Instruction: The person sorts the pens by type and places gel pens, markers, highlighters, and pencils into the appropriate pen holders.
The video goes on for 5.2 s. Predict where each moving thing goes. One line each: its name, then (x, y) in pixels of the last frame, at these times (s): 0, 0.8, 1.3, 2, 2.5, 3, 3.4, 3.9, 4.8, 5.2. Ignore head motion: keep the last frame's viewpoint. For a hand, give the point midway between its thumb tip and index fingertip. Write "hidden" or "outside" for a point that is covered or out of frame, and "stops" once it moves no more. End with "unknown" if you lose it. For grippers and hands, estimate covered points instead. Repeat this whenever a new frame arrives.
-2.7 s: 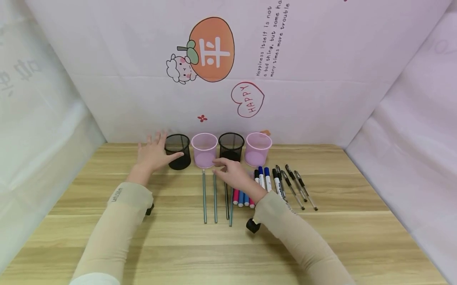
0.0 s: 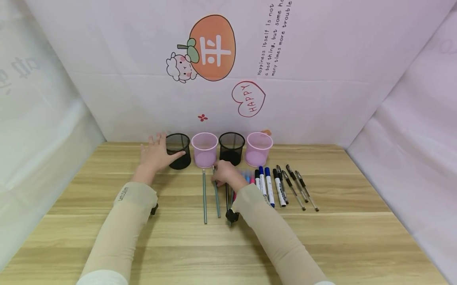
green pencil with white eraser: (216, 192) (219, 191) (220, 188) (216, 170) (211, 148) (208, 133) (207, 129) (188, 142) (186, 145) (186, 145)
right hand: (217, 172) (219, 168) (219, 162) (220, 145) (223, 126) (230, 117) (229, 117) (212, 122) (209, 133) (210, 138)

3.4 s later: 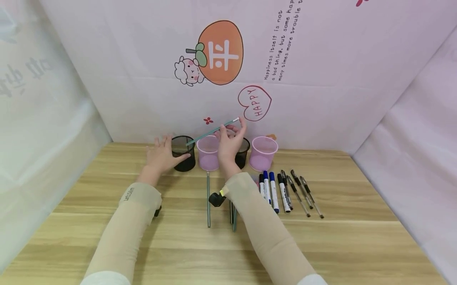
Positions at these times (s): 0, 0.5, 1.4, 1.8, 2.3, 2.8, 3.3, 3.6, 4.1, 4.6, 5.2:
green pencil with white eraser: (213, 132) (194, 144) (191, 147) stops
right hand: (235, 120) (218, 125) (214, 136) (215, 141) (215, 151) (213, 163) (215, 169) (212, 172) (209, 178) stops

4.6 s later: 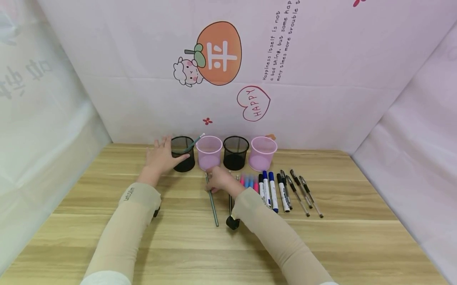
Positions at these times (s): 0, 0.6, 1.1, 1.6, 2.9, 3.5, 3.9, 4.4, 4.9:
green pencil with white eraser: (212, 199) (214, 200) (216, 198) (216, 195) (211, 145) (211, 139) (199, 144) (190, 148) (190, 148)
right hand: (210, 181) (210, 180) (213, 177) (214, 169) (234, 132) (233, 130) (220, 136) (213, 145) (217, 149)

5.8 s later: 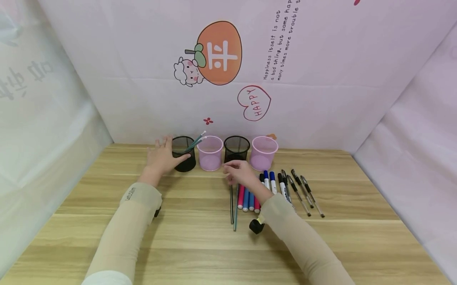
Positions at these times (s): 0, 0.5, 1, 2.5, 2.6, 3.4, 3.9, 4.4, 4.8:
black pencil with white eraser: (231, 199) (231, 199) (229, 199) (228, 197) (227, 197) (228, 196) (223, 186) (214, 165) (212, 148)
right hand: (229, 167) (236, 170) (229, 173) (227, 177) (227, 177) (227, 172) (225, 161) (225, 142) (234, 132)

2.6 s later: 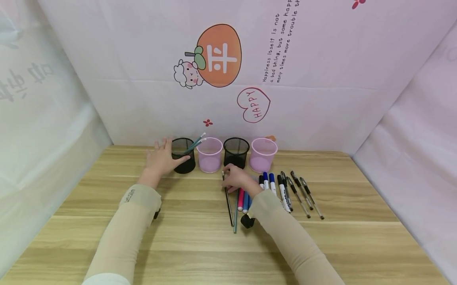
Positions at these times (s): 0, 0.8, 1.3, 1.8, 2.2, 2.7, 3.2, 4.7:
black pencil with white eraser: (227, 199) (228, 197) (223, 187) (214, 166) (212, 149) (209, 141) (194, 147) (190, 149)
right hand: (227, 178) (227, 174) (225, 163) (225, 144) (233, 134) (234, 129) (217, 136) (233, 150)

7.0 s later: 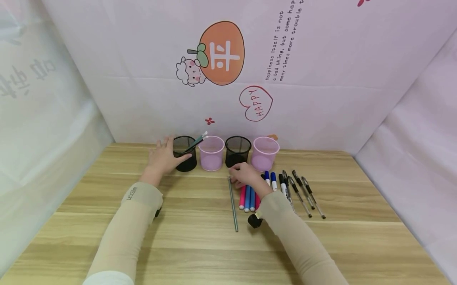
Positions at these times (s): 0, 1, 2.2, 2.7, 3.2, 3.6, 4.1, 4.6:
green pencil with white eraser: (233, 204) (228, 203) (228, 196) (226, 189) (211, 175) (210, 148) (206, 137) (198, 140)
right hand: (234, 170) (226, 184) (228, 174) (227, 164) (222, 150) (234, 133) (237, 129) (222, 131)

